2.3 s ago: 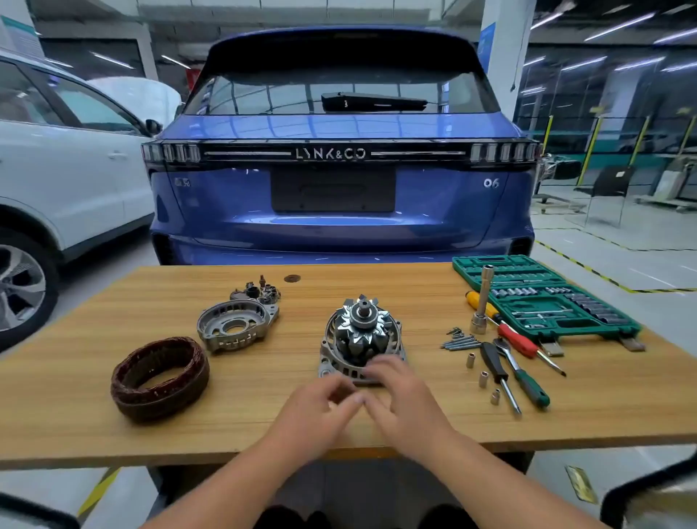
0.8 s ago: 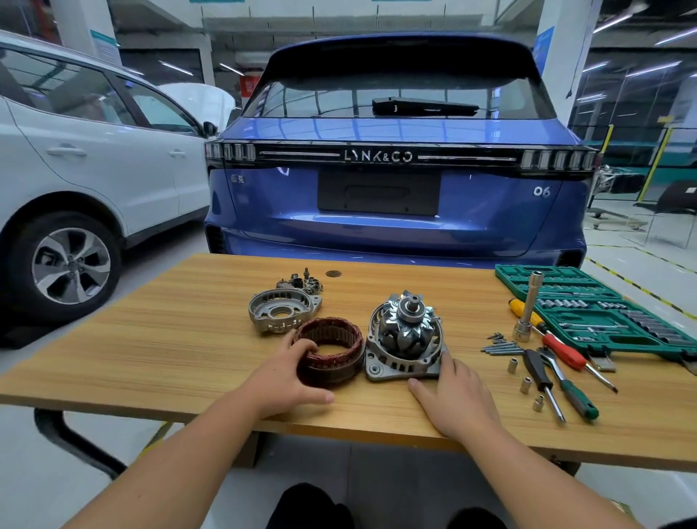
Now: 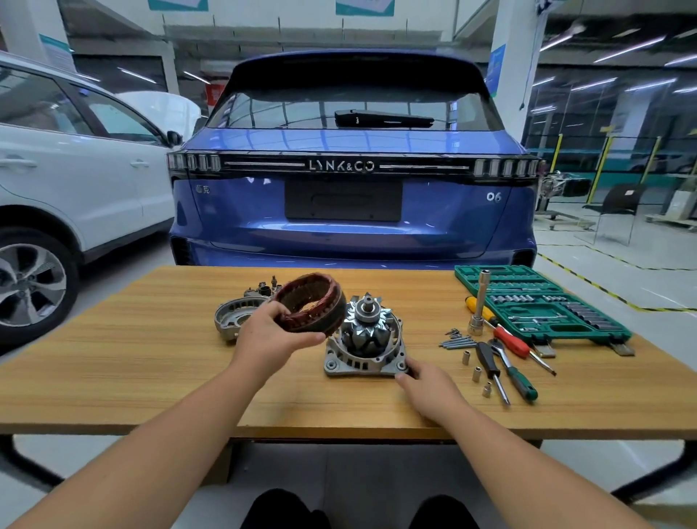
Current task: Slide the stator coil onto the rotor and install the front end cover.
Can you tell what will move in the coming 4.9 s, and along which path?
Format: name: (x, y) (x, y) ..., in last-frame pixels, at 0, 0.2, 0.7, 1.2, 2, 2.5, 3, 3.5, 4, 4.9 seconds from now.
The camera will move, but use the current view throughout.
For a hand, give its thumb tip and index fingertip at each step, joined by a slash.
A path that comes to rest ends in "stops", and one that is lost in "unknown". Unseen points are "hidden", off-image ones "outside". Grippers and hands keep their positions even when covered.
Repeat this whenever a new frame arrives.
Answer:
copper-wound stator coil ring: (310, 305) (344, 283) (374, 289) (365, 283) (366, 293) (370, 297) (369, 294) (353, 286) (366, 281) (366, 283)
left hand: (325, 339)/(300, 321) (354, 325)/(325, 306) (367, 282)/(352, 261) (328, 261)/(360, 264) (338, 270)/(361, 275) (341, 270)/(348, 272) (330, 277)/(354, 279) (310, 266)/(349, 287) (325, 244)/(347, 266) (315, 260)/(345, 266)
right hand: (397, 373)/(404, 353) (404, 349)/(408, 346) (402, 278)/(390, 266) (394, 279)/(383, 267) (395, 288)/(389, 276) (399, 288)/(393, 278) (396, 286)/(389, 277) (378, 271)/(370, 253) (399, 245)/(352, 283) (389, 255)/(365, 268)

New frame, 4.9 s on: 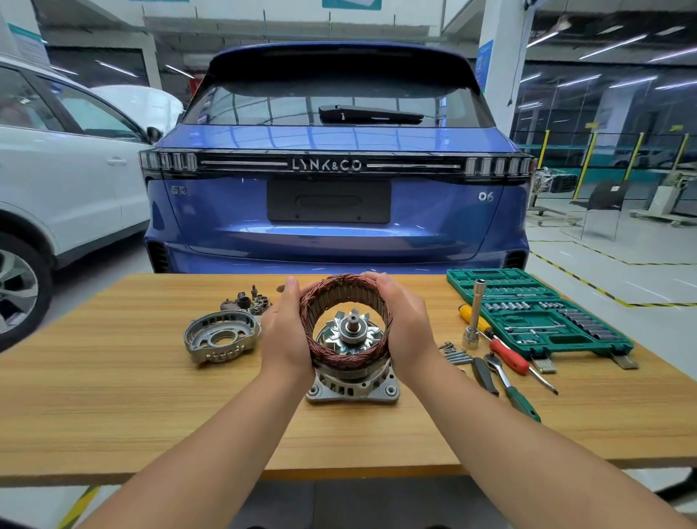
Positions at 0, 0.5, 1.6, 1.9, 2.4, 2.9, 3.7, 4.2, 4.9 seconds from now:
copper-wound stator coil ring: (345, 322) (350, 321) (353, 330) (353, 329) (352, 340) (351, 343) (352, 347) (354, 349) (354, 352)
left hand: (291, 277)/(326, 283) (301, 275)/(335, 284) (310, 282)/(338, 293) (316, 285)/(337, 294) (313, 286)/(336, 296) (322, 303)/(334, 318) (323, 306)/(330, 335) (318, 312)/(327, 338) (288, 345)/(283, 338)
right hand: (375, 274)/(349, 287) (379, 269)/(351, 278) (381, 277)/(357, 293) (380, 275)/(358, 299) (375, 289)/(361, 297) (382, 295)/(364, 300) (380, 312)/(368, 323) (380, 316)/(366, 326) (397, 336)/(392, 338)

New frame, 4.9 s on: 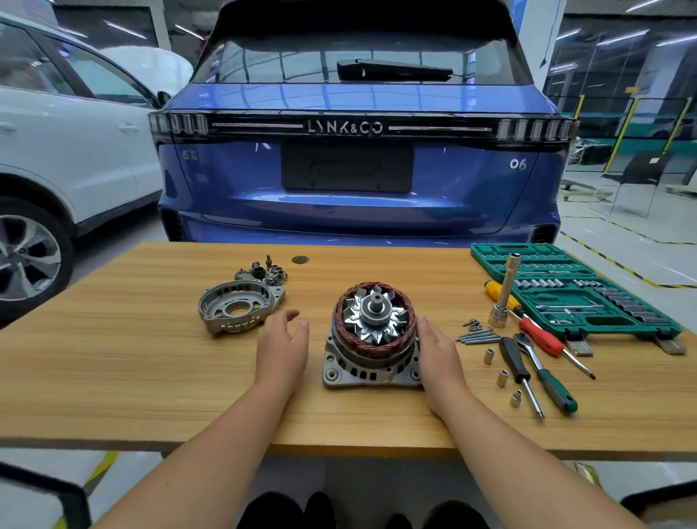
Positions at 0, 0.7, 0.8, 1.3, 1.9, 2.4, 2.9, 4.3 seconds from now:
silver vented front end cover: (240, 307) (241, 316) (243, 319) (251, 331) (269, 324) (348, 286) (378, 293) (376, 318)
left hand: (305, 318)/(299, 311) (274, 339)/(261, 324) (274, 344)/(265, 332) (277, 351)/(262, 348) (281, 330)/(264, 337) (382, 262)/(359, 214) (342, 265)/(334, 257) (351, 295)/(346, 291)
right hand: (421, 312)/(414, 314) (422, 320)/(413, 320) (422, 320)/(413, 321) (422, 324)/(404, 342) (383, 350)/(412, 304) (346, 298)/(391, 249) (403, 253)/(417, 254) (394, 289)/(397, 285)

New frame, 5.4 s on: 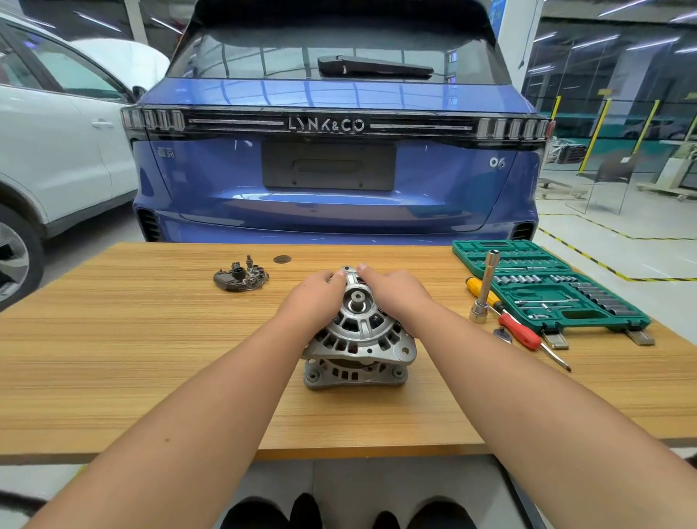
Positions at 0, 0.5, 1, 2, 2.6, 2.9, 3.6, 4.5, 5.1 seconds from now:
left hand: (340, 268)/(337, 275) (333, 265)/(333, 272) (332, 268)/(334, 281) (330, 273)/(333, 292) (336, 270)/(336, 283) (345, 274)/(334, 324) (345, 275)/(347, 318) (339, 274)/(340, 330) (331, 288)/(337, 322)
right hand: (361, 263)/(372, 297) (355, 262)/(371, 288) (351, 264)/(373, 283) (353, 267)/(379, 300) (356, 267)/(369, 296) (353, 274)/(363, 306) (355, 274)/(363, 307) (361, 268)/(370, 303) (375, 268)/(381, 309)

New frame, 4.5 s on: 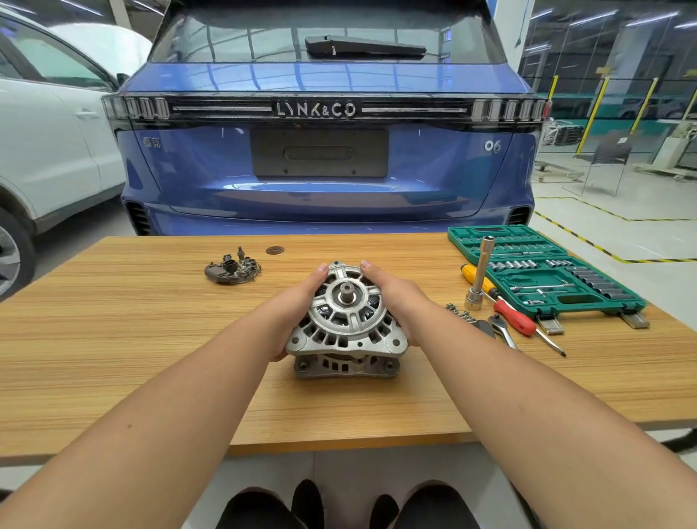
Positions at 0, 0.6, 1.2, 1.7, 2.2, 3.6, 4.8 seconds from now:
copper-wound stator coil ring: (346, 357) (346, 357) (346, 357) (346, 357) (346, 357) (348, 355) (330, 366)
silver vented front end cover: (346, 311) (348, 310) (350, 309) (350, 308) (348, 308) (346, 309) (333, 317)
alternator rotor in silver rear housing: (346, 366) (346, 366) (346, 366) (346, 366) (346, 366) (348, 363) (331, 374)
left hand: (331, 265)/(333, 322) (322, 280)/(330, 314) (324, 280)/(325, 308) (320, 279)/(319, 308) (322, 281)/(319, 316) (338, 265)/(329, 320) (322, 275)/(319, 319)
right hand: (352, 259)/(363, 293) (366, 259)/(374, 300) (371, 274)/(370, 296) (383, 282)/(371, 303) (383, 287)/(374, 312) (367, 262)/(378, 292) (347, 269)/(357, 301)

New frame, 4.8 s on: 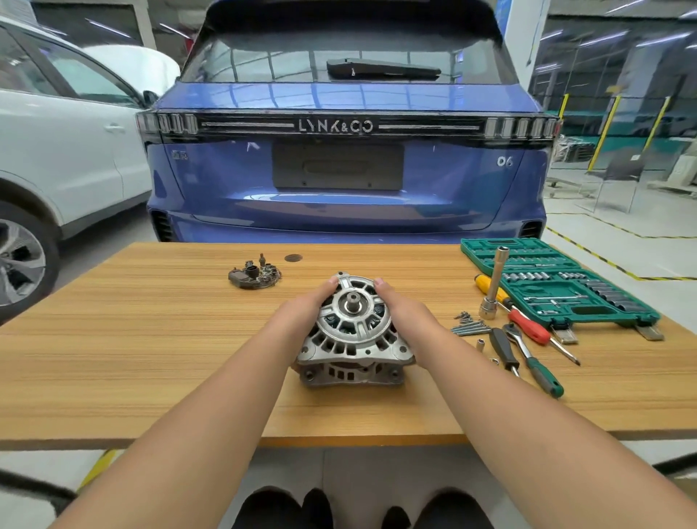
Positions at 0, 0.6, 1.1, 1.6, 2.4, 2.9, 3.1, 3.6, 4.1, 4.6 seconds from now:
copper-wound stator coil ring: (352, 365) (359, 363) hidden hidden (373, 309) (358, 324) (352, 329) (378, 355) (398, 340) (381, 328)
silver vented front end cover: (354, 320) (360, 317) (363, 340) (369, 348) (375, 347) (370, 354) (376, 340) (398, 364) (428, 359) (393, 299)
alternator rotor in silver rear housing: (352, 374) (359, 373) (364, 350) (369, 353) (373, 335) (347, 327) (341, 322) (358, 337) (375, 354) (371, 364)
left hand: (345, 279)/(339, 322) (344, 276)/(342, 326) (346, 292)/(342, 322) (351, 315)/(335, 299) (365, 332)/(343, 294) (385, 344)/(323, 300) (396, 363)/(318, 311) (401, 384)/(337, 319) (368, 365)/(363, 362) (363, 318)/(362, 291)
right hand: (369, 274)/(375, 306) (379, 272)/(386, 304) (395, 291)/(396, 307) (395, 317)/(401, 294) (394, 327)/(403, 297) (344, 302)/(384, 280) (358, 302)/(376, 276) (347, 285)/(379, 279) (367, 326)/(375, 288) (378, 338)/(428, 303)

